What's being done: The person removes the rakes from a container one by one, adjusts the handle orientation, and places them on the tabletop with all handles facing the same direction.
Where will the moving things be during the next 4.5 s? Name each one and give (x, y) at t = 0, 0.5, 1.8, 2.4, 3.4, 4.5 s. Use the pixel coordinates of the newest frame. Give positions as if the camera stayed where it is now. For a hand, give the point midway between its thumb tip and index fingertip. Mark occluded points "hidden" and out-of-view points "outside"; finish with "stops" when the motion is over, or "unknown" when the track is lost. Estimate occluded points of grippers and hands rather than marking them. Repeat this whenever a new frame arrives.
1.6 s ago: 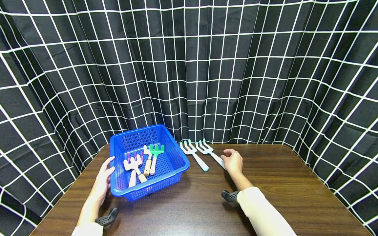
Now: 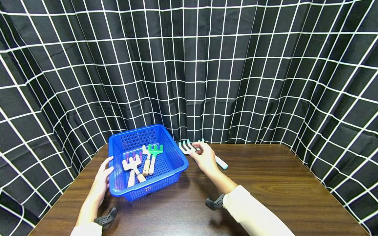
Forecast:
right hand: (195, 149) (183, 154) (149, 165) (142, 168) (143, 179) (139, 180)

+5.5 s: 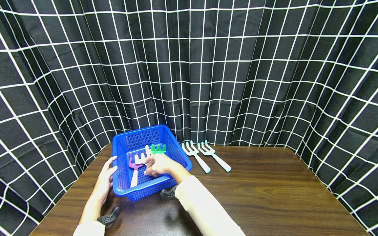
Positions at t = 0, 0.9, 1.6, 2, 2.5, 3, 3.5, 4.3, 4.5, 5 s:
pale yellow rake with wooden handle: (146, 163) (148, 159) (149, 159) (154, 157) (166, 159) (178, 159) (185, 160) (200, 157) (209, 154) (226, 151)
right hand: (148, 170) (157, 154) (159, 149) (167, 147) (179, 149) (192, 150) (202, 150) (221, 150) (230, 150) (248, 150)

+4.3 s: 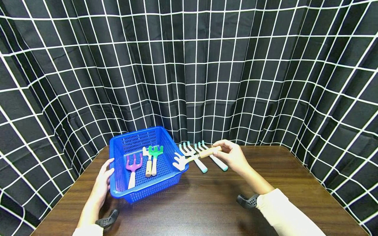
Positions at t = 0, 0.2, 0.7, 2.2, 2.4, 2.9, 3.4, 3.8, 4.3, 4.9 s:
pale yellow rake with wooden handle: (196, 157) (205, 153) (222, 151) (231, 152) (230, 153) (227, 153) stops
right hand: (217, 149) (226, 149) (243, 149) (250, 155) (249, 156) (244, 160) (243, 160) (243, 160) (242, 157) (233, 148)

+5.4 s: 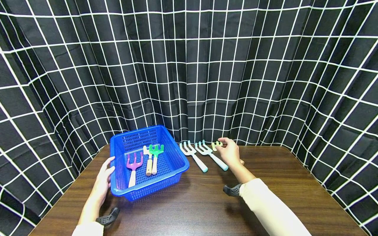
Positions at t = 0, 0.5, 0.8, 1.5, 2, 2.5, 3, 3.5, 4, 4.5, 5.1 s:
right hand: (221, 143) (205, 144) (200, 144) (185, 147) (177, 150) (169, 152) (165, 155) (160, 157) (158, 159) (156, 165) (153, 168)

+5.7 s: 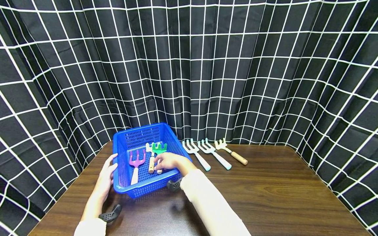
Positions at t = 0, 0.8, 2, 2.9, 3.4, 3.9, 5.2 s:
green rake with wooden handle: (159, 157) (160, 157) (161, 148) (163, 149) (164, 152) (170, 150) (208, 141)
right hand: (158, 167) (159, 171) (164, 150) (169, 145) (170, 142) (179, 138) (226, 136)

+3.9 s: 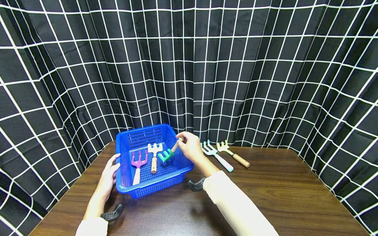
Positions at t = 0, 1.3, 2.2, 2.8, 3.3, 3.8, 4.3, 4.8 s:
green rake with wooden handle: (172, 151) (211, 143) (236, 146) (248, 149) (248, 151) (247, 153) stops
right hand: (182, 140) (229, 138) (256, 144) (264, 146) (265, 151) (267, 159) (263, 162) (263, 162)

